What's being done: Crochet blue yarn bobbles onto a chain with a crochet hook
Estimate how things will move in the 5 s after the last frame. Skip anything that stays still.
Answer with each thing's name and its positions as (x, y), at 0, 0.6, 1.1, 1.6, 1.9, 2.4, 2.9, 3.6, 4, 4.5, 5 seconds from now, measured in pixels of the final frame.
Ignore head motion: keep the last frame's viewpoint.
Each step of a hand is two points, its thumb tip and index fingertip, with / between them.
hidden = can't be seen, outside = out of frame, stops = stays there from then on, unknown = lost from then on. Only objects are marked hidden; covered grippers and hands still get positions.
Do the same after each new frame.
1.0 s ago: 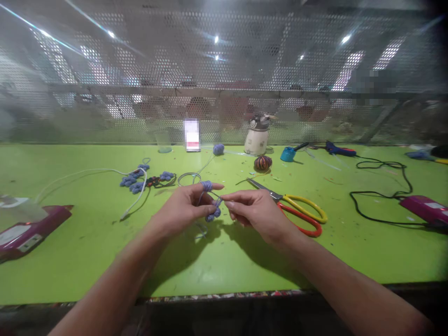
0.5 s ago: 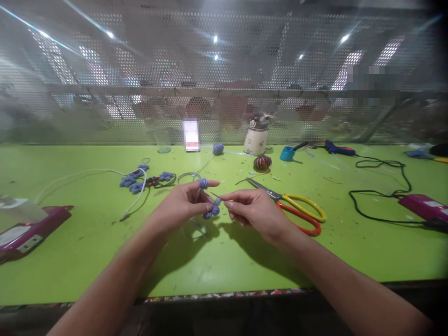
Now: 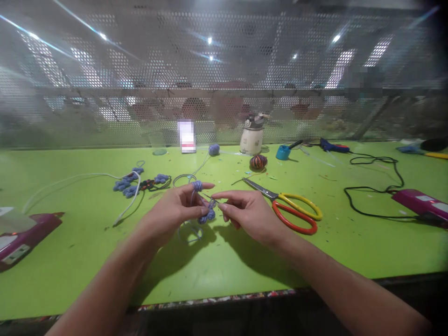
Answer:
crochet hook with dark handle: (218, 205) (218, 206) (219, 205) (218, 206) (218, 208) (218, 208) (218, 206) (221, 207) (220, 200) (222, 195) (228, 197)
left hand: (214, 209)/(214, 187) (215, 211)/(214, 186) (218, 215)/(218, 194) (217, 215)/(216, 184) (219, 214)/(214, 185) (218, 214)/(213, 185) (220, 217)/(215, 186) (216, 220)/(219, 185) (211, 207)/(223, 180) (215, 201)/(209, 175) (214, 204)/(210, 179)
right hand: (220, 206)/(210, 198) (219, 206)/(211, 202) (220, 206)/(212, 202) (220, 210)/(214, 214) (220, 212)/(213, 215) (219, 212)/(213, 215) (220, 210)/(211, 213) (220, 211)/(207, 207) (220, 206)/(212, 202) (224, 202)/(213, 193) (229, 200)/(220, 195)

